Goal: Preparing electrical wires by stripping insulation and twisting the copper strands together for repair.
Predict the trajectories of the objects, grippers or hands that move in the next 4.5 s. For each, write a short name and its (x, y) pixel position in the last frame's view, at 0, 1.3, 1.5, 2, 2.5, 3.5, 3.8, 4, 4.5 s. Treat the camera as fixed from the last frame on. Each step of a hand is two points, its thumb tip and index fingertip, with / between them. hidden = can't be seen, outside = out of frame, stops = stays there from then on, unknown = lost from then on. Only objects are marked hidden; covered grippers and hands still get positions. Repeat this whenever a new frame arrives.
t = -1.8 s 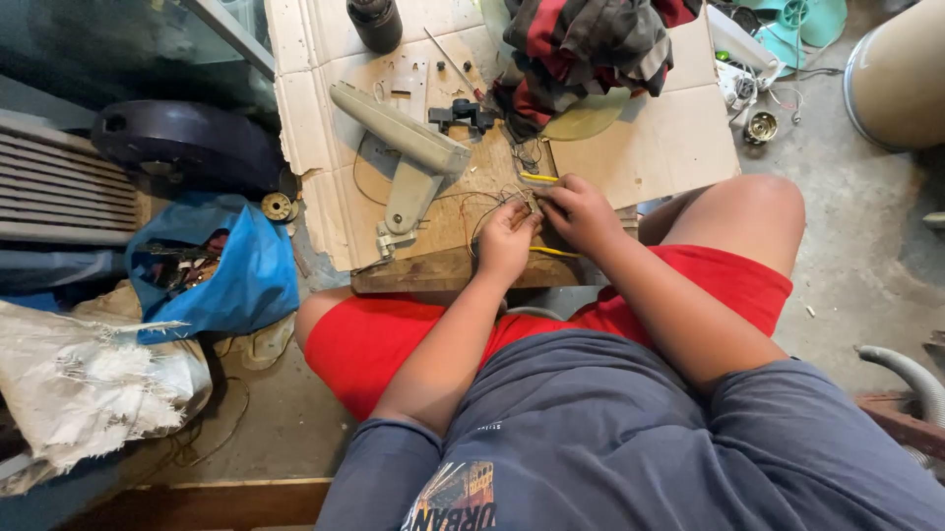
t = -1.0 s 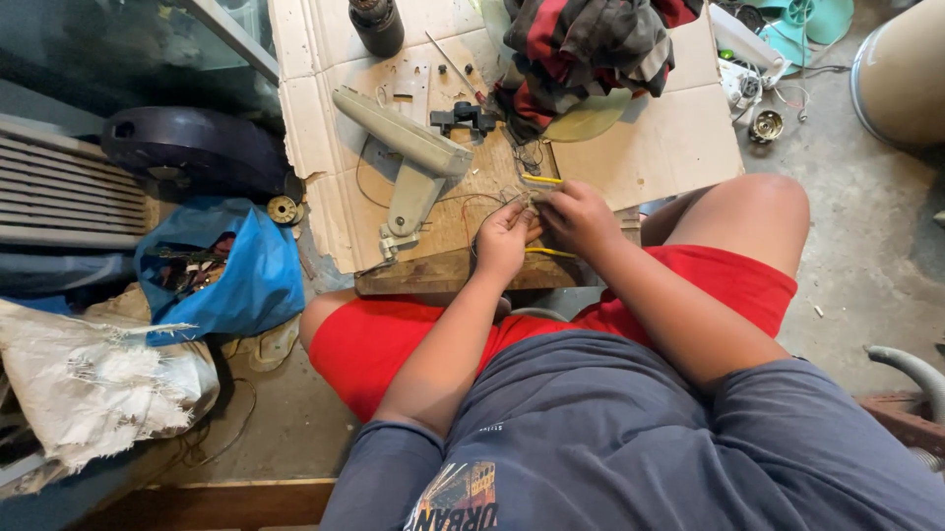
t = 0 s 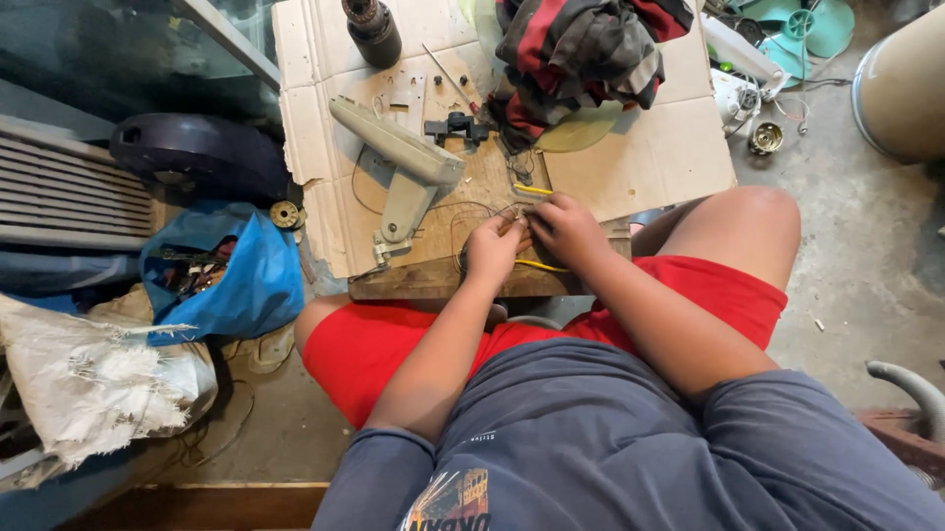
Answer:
right hand: (531, 222)/(531, 212) (528, 221)/(528, 213) (528, 221)/(526, 213) (530, 213)/(529, 211) (537, 204)/(530, 209) (525, 207)/(534, 207) (533, 196)/(534, 206) (532, 200)/(534, 205) (542, 196)/(536, 200)

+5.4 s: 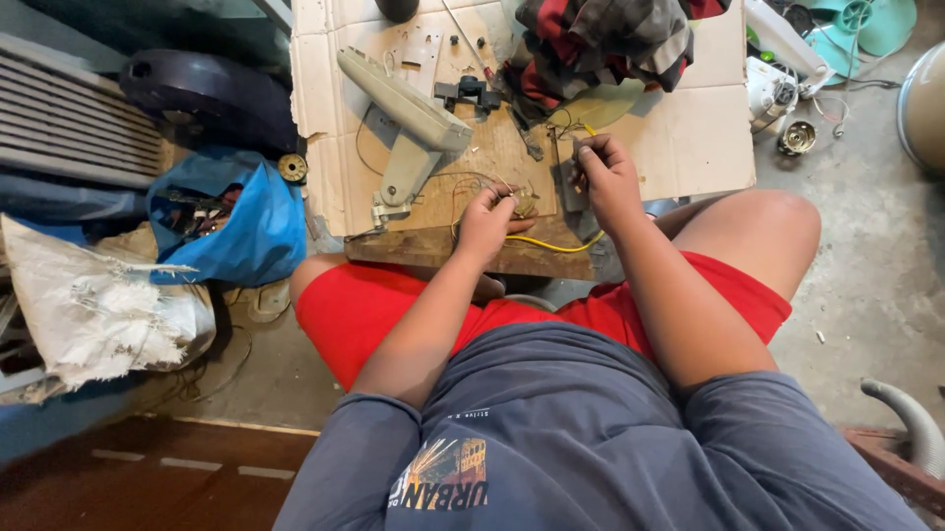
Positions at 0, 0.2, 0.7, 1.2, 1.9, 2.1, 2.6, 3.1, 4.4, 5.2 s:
left hand: (515, 198)/(517, 188) (520, 204)/(516, 189) (516, 200)/(513, 191) (521, 200)/(518, 197) (519, 201)/(523, 205) (517, 203)/(523, 209) (522, 200)/(528, 208) (530, 202)/(531, 206) (536, 209)/(532, 215) (534, 211)/(529, 213)
right hand: (584, 149)/(580, 148) (589, 152)/(585, 150) (555, 188)/(556, 180) (542, 194)/(542, 187) (527, 199)/(535, 191) (529, 197)/(534, 190) (531, 197)/(539, 192) stops

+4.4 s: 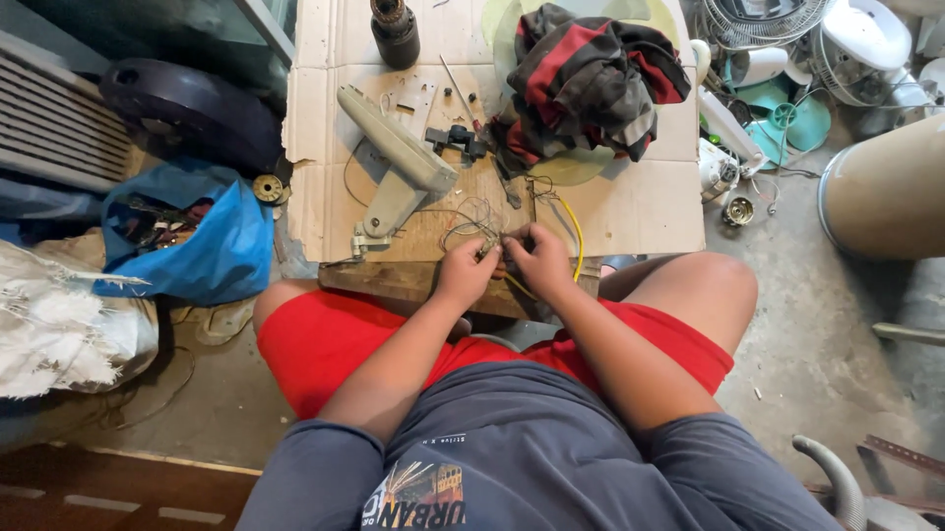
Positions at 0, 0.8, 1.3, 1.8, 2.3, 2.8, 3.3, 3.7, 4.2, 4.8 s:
left hand: (507, 253)/(503, 258) (505, 254)/(501, 256) (505, 255)/(502, 257) (504, 254)/(497, 261) (500, 256)/(501, 257) (485, 246)/(490, 247) (498, 251)/(499, 252) stops

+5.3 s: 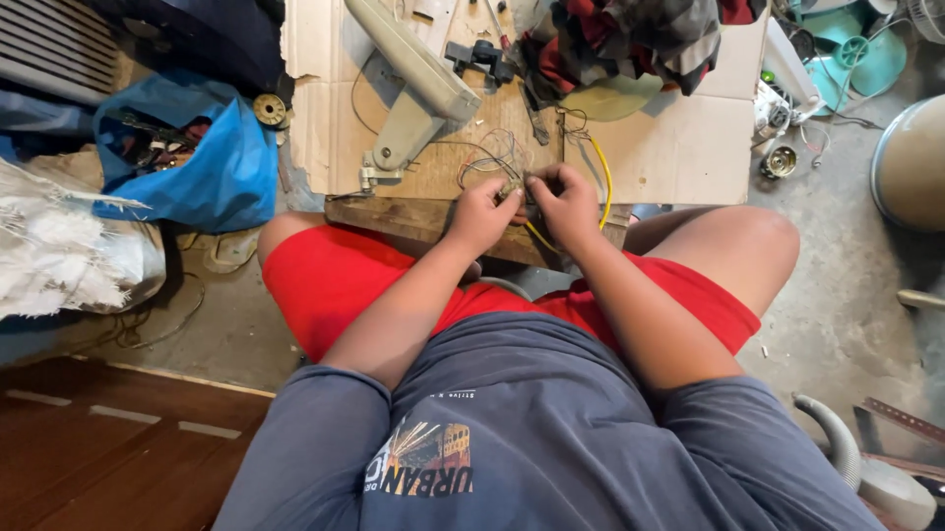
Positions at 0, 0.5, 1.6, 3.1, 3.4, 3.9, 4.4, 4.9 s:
left hand: (531, 197)/(523, 198) (530, 198)/(520, 205) (509, 187)/(512, 187) (532, 194)/(523, 201) (533, 195)/(523, 202) (534, 198)/(522, 186) (517, 188)/(515, 182) (514, 189)/(517, 190)
right hand: (530, 185)/(536, 180) (530, 185)/(536, 180) (537, 182)/(541, 177) (532, 186)/(536, 180) (533, 188)/(539, 183) (550, 184)/(554, 179) (544, 185)/(550, 177) (530, 193)/(534, 185)

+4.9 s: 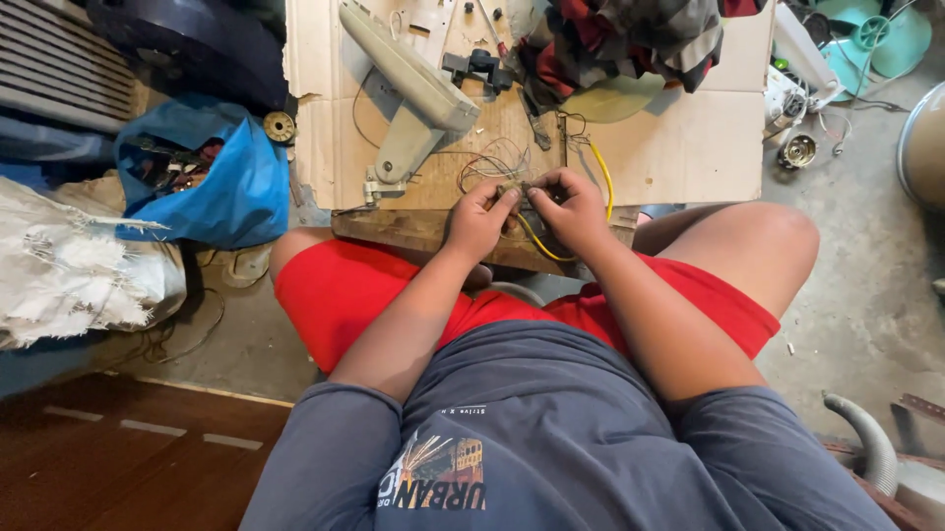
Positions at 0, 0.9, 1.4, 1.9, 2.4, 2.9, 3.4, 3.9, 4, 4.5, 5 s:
left hand: (515, 192)/(518, 194) (514, 180)/(515, 205) (516, 181)/(514, 207) (512, 182)/(513, 202) (510, 186)/(514, 210) (513, 187)/(513, 210) (515, 191)/(514, 209) (507, 183)/(510, 210) (505, 179)/(507, 206) stops
right hand: (531, 196)/(535, 187) (527, 194)/(534, 190) (526, 191)/(533, 187) (526, 192)/(533, 188) (525, 189)/(532, 186) (528, 190)/(533, 187) (528, 189)/(536, 188) (541, 182)/(544, 182) (552, 170)/(552, 175) (537, 179)/(541, 178) (519, 187)/(523, 181)

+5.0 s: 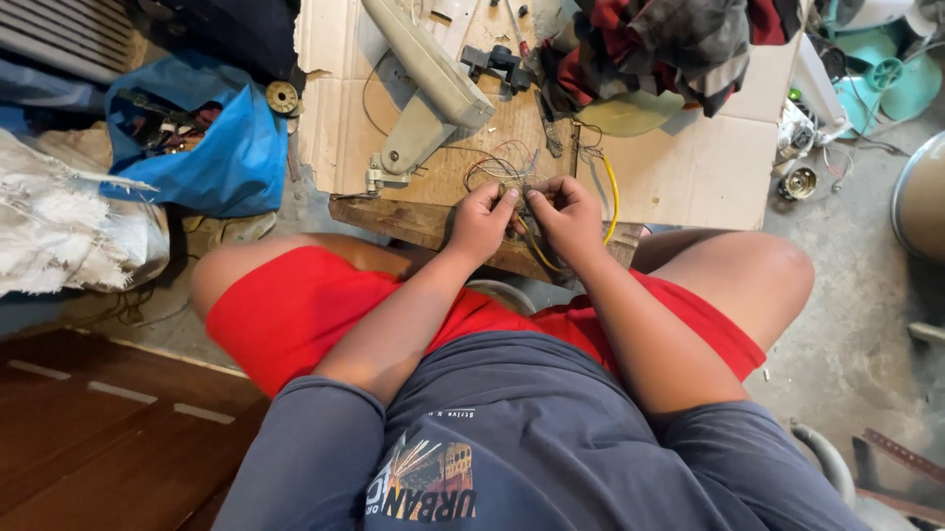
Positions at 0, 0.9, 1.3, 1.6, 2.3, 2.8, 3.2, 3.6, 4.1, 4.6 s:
right hand: (532, 198)/(537, 192) (530, 199)/(537, 194) (528, 197)/(535, 195) (526, 194)/(534, 193) (526, 200)/(533, 198) (525, 202)/(535, 201) (526, 199)/(536, 201) (522, 198)/(531, 199) (562, 169)/(565, 176) (530, 188)/(539, 184)

